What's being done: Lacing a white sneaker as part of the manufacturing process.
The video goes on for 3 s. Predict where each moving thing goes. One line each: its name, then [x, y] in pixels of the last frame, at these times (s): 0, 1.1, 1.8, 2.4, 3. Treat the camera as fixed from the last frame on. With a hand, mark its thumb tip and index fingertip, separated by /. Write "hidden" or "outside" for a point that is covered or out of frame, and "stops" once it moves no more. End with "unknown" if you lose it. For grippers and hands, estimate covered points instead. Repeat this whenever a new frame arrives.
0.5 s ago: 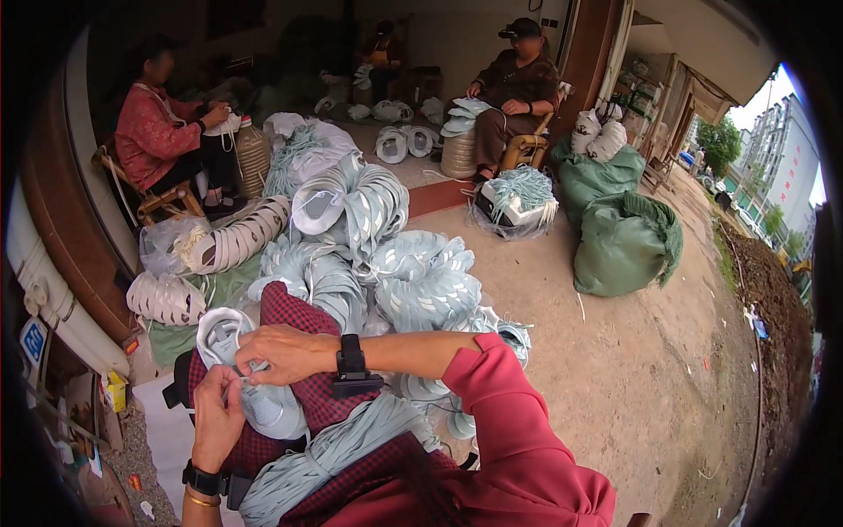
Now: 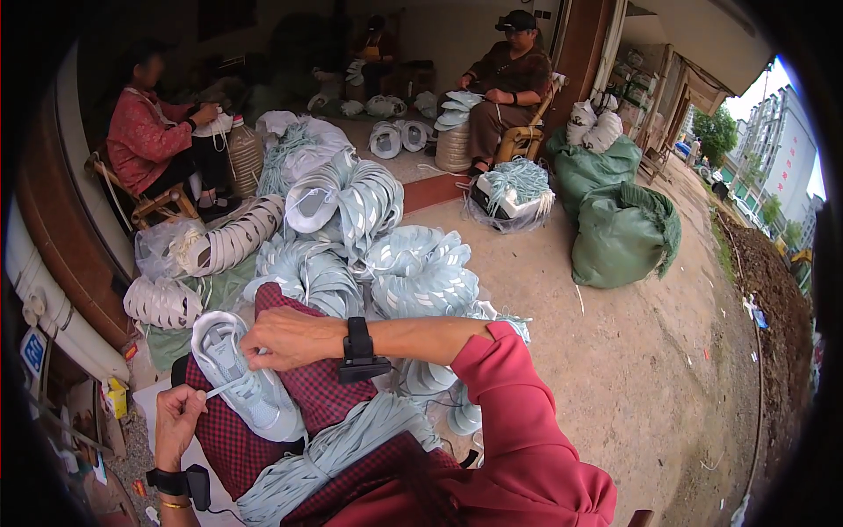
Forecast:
pale blue shoelace: [233, 385] [252, 366] [209, 394] [261, 385] [276, 379]
left hand: [202, 390]/[200, 409] [211, 388]/[209, 376] unknown
right hand: [255, 365]/[258, 354] [290, 332]/[278, 329] [494, 101]/[482, 88] [275, 335]/[278, 333] [268, 355]/[265, 347]

